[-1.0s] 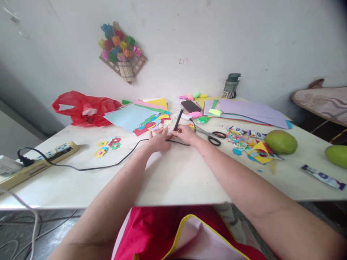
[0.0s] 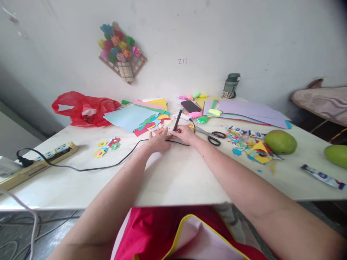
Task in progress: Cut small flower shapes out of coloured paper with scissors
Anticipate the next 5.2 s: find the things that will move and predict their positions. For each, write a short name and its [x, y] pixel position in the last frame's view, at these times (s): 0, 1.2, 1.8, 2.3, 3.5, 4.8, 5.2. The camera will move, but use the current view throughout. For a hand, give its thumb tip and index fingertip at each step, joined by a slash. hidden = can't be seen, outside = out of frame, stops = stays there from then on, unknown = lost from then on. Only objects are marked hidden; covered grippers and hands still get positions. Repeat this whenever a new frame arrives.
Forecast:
left hand: [167, 146]/[169, 128] [167, 146]/[171, 131] [167, 146]/[173, 135] [167, 146]/[174, 138] [167, 146]/[174, 138] unknown

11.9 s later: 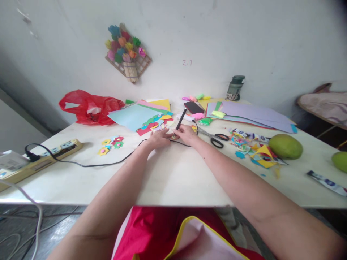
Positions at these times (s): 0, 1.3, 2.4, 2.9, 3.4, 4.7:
left hand: [168, 142]/[171, 130] [174, 137]/[169, 129] [178, 138]/[176, 133] [182, 143]/[175, 138] stops

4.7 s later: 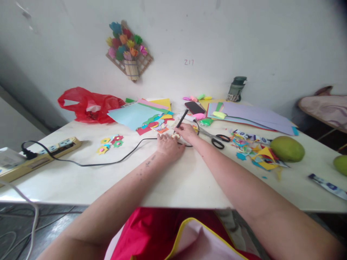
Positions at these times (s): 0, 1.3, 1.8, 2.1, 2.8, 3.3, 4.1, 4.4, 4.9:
black pen: [182, 119] [183, 118] [182, 119] [180, 120] [180, 120] [181, 119] [182, 119] [184, 118] [190, 123]
left hand: [184, 145]/[175, 139] [184, 145]/[175, 139] [185, 145]/[175, 139] [185, 146]/[175, 139] [185, 146]/[175, 139] [185, 146]/[175, 139] [185, 146]/[176, 139] [185, 146]/[176, 139] [174, 132]/[170, 131]
right hand: [172, 128]/[174, 130] [175, 127]/[175, 129] [171, 129]/[173, 132] [171, 130]/[172, 131] [171, 130]/[172, 131] [172, 129]/[174, 132] [172, 129]/[174, 132] [173, 127]/[175, 130] [182, 125]/[178, 123]

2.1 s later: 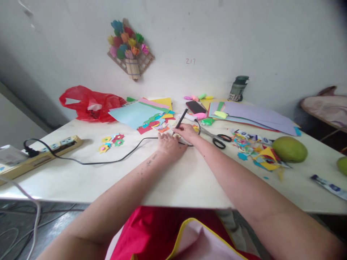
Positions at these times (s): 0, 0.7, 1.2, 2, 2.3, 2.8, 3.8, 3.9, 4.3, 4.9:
black pen: [182, 119] [182, 119] [183, 118] [184, 119] [186, 118] [191, 122] [195, 124] [196, 125] [202, 123] [204, 122]
small orange paper piece: hidden hidden hidden hidden hidden [178, 136] [180, 130] [181, 130] [187, 124] [188, 122]
pale yellow paper template: hidden hidden hidden hidden hidden hidden [176, 128] [176, 127] [177, 129] [183, 136]
left hand: [186, 145]/[176, 138] [186, 145]/[176, 138] [186, 145]/[176, 138] [186, 146]/[177, 138] [186, 145]/[177, 138] [175, 131]/[171, 131] [178, 130]/[174, 134] [178, 129]/[175, 135] [180, 132]/[174, 136] [182, 125]/[178, 127]
right hand: [172, 130]/[173, 131] [172, 129]/[173, 130] [173, 129]/[175, 131] [173, 128]/[175, 131] [175, 126]/[176, 129] [183, 125]/[180, 123] [183, 125]/[184, 123] [182, 128]/[183, 124] [191, 122]/[192, 120] [192, 122]/[193, 118]

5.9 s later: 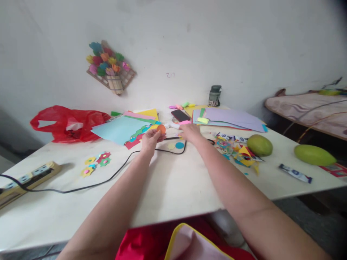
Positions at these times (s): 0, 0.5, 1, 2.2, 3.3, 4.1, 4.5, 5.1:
black-handled scissors: [209, 142] [209, 142] [201, 143] [186, 132] [176, 140] stops
right hand: [180, 134]/[180, 131] [204, 144]/[204, 143] [206, 146]/[201, 143] [184, 133]/[186, 134] [169, 140]/[174, 143] stops

